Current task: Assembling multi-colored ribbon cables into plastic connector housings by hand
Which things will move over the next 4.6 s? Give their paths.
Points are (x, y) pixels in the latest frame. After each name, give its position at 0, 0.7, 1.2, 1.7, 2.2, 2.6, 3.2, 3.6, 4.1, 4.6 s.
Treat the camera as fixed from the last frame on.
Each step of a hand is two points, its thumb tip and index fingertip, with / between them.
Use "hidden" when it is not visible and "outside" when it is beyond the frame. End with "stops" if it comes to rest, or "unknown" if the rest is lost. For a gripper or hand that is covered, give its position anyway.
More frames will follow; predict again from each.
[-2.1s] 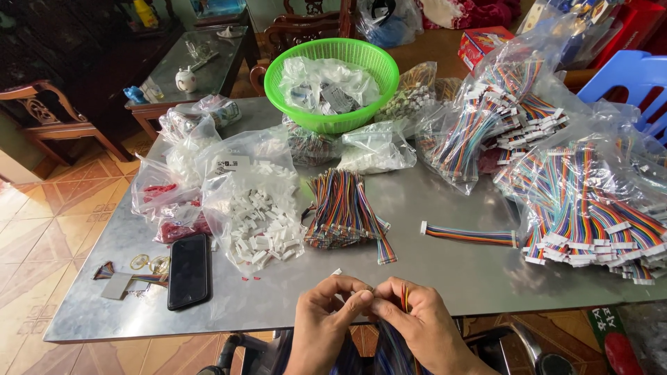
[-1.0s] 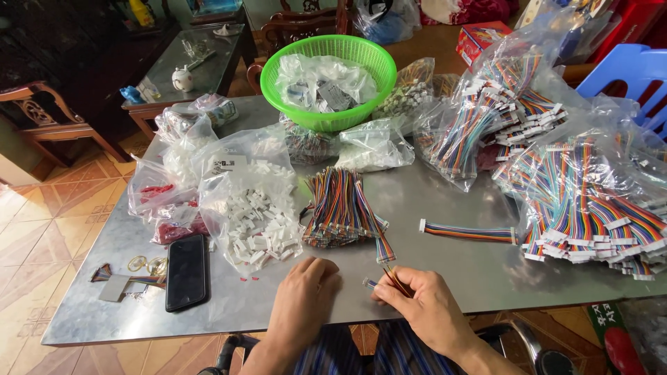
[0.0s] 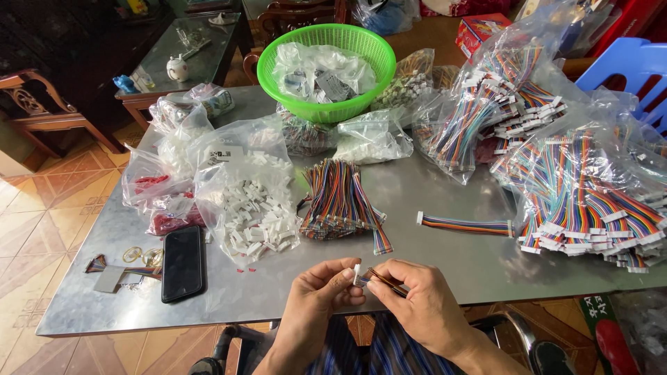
white plastic connector housing: (356, 273) (362, 278) (360, 277) (359, 278) (360, 279) (356, 277) (360, 273) (360, 271) (363, 269) (386, 233)
left hand: (352, 272)/(359, 265) (357, 284)/(364, 270) (358, 285)/(362, 273) (356, 283)/(362, 270) (357, 284)/(365, 272) (353, 282)/(360, 271) (358, 272)/(363, 280) (356, 270)/(358, 285) (358, 268)/(357, 285) (398, 317)/(395, 313)
right hand: (370, 282)/(376, 294) (379, 284)/(391, 300) (370, 283)/(386, 300) (370, 284)/(376, 299) (370, 284)/(373, 299) (367, 289)/(384, 302) (365, 282)/(376, 300) (363, 281)/(365, 293) (362, 285)/(370, 300) (384, 249)/(380, 255)

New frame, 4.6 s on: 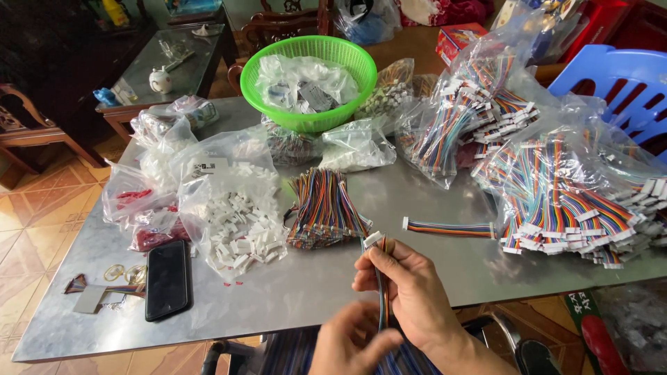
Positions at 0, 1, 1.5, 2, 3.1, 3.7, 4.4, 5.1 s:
rainbow ribbon cable: (382, 297) (371, 300) (370, 330) (374, 342) (393, 330) (397, 331) (389, 328) (370, 303)
white plastic connector housing: (372, 240) (361, 240) (332, 281) hidden (348, 285) (354, 286) (350, 286) (347, 283)
left hand: (388, 323)/(385, 319) (386, 340)/(379, 349) (363, 301)/(340, 273) (361, 297)/(350, 301) (346, 287)/(353, 282) (352, 290)/(355, 285) (350, 288)/(349, 279) (349, 288)/(348, 279)
right hand: (371, 256)/(368, 262) (370, 275)/(373, 284) (357, 291)/(372, 306) (350, 306)/(375, 319) (365, 288)/(362, 298) (369, 287)/(369, 298) (362, 287)/(366, 299) (362, 284)/(370, 298)

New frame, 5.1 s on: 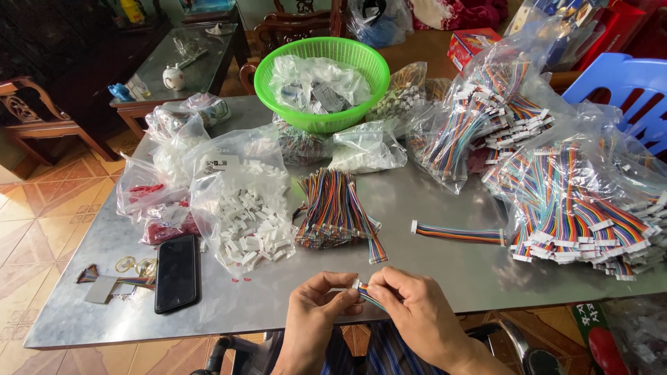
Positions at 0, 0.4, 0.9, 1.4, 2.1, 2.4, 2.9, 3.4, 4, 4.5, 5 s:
rainbow ribbon cable: (379, 305) (377, 303) (380, 304) (369, 299) (433, 241) (444, 240) stops
rainbow ribbon cable: (369, 232) (369, 232) (369, 232) (369, 232) (369, 232) (368, 228) (408, 246) (385, 240) (391, 254) (400, 278) (397, 312)
white plastic connector housing: (356, 284) (356, 285) (356, 284) (356, 283) (399, 222) (422, 209) stops
left hand: (357, 290)/(355, 281) (357, 291)/(355, 281) (356, 291)/(355, 280) (356, 289)/(356, 280) (345, 289)/(341, 270) (388, 289)/(385, 249) (375, 260)/(379, 247) (376, 288)/(359, 272) (379, 299)/(363, 274) (383, 328)/(365, 288) unknown
right hand: (371, 286)/(378, 300) (367, 288)/(371, 295) (367, 288)/(373, 302) (365, 286)/(372, 297) (423, 251)/(418, 246) (430, 226)/(437, 222) (428, 224)/(435, 222) (378, 282)/(384, 295) (373, 295)/(369, 290) (382, 281)/(391, 293) (383, 282)/(394, 295)

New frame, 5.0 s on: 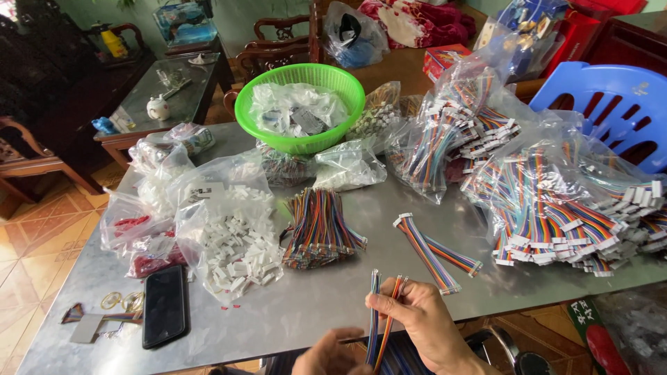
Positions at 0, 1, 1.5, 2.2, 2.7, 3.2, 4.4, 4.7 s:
rainbow ribbon cable: (380, 328) (375, 345) (376, 344) (378, 342) (389, 322) (371, 297) (365, 305) (364, 304)
right hand: (367, 299)/(378, 310) (351, 321)/(365, 334) (352, 321)/(366, 333) (355, 325)/(381, 332) (362, 299)/(367, 313) (362, 299)/(372, 313) (358, 308)/(361, 320) (358, 309)/(370, 326)

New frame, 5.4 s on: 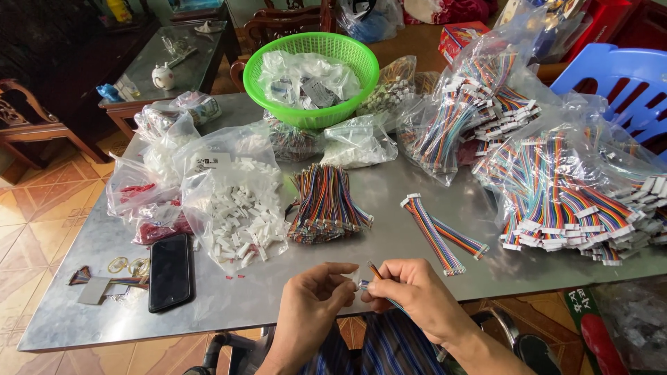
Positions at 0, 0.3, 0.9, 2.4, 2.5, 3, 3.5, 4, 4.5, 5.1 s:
rainbow ribbon cable: (388, 294) (380, 281) (376, 283) (374, 281) (373, 281) (370, 280) (369, 281) (375, 280) (379, 278) (405, 278)
white plastic connector housing: (354, 282) (354, 277) (352, 277) (350, 276) (350, 276) (350, 274) (348, 275) (353, 269) (356, 267) (321, 262)
left hand: (352, 285)/(358, 272) (353, 283)/(358, 269) (349, 281)/(356, 269) (349, 279)/(354, 270) (348, 280)/(355, 270) (347, 278)/(353, 268) (347, 277)/(353, 268) (347, 273)/(352, 268) (351, 270)/(357, 259) (326, 267)/(322, 255)
right hand: (367, 286)/(373, 298) (369, 282)/(373, 296) (364, 282)/(375, 299) (358, 284)/(365, 295) (358, 285)/(364, 296) (357, 284)/(362, 295) (358, 286)/(364, 296) (360, 285)/(368, 293) (364, 283)/(371, 292) (392, 245)/(391, 248)

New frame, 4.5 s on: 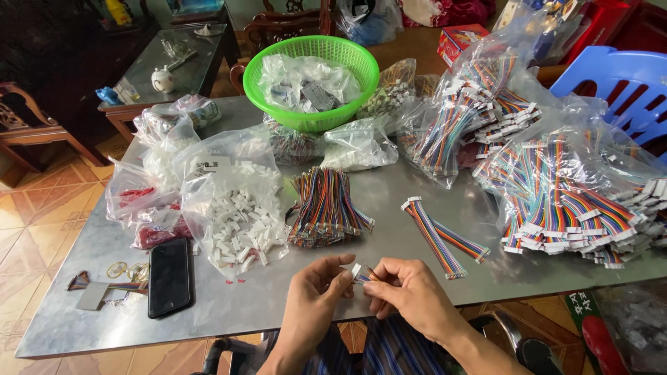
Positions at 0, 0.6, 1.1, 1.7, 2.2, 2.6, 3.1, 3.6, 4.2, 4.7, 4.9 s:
rainbow ribbon cable: (379, 280) (405, 281) (388, 267) (386, 279) (391, 307) (387, 323) (388, 325) (391, 324) (379, 312) (385, 278) (382, 278)
white plastic connector housing: (355, 270) (321, 265) (323, 265) (323, 265) (323, 265) (323, 265) (323, 265) (323, 265) (323, 265) (340, 266) (347, 266)
left hand: (351, 273)/(357, 261) (325, 270)/(321, 258) (389, 314)/(392, 318) (380, 321)/(376, 333) unknown
right hand: (364, 285)/(371, 295) (392, 248)/(390, 250) (383, 264)/(370, 269) (372, 285)/(371, 284) (377, 276)/(383, 287) (363, 295)/(378, 312) (365, 294)/(384, 311) (363, 298)/(387, 312) (362, 294)/(368, 307) (375, 279)/(383, 296) (374, 278)/(374, 291)

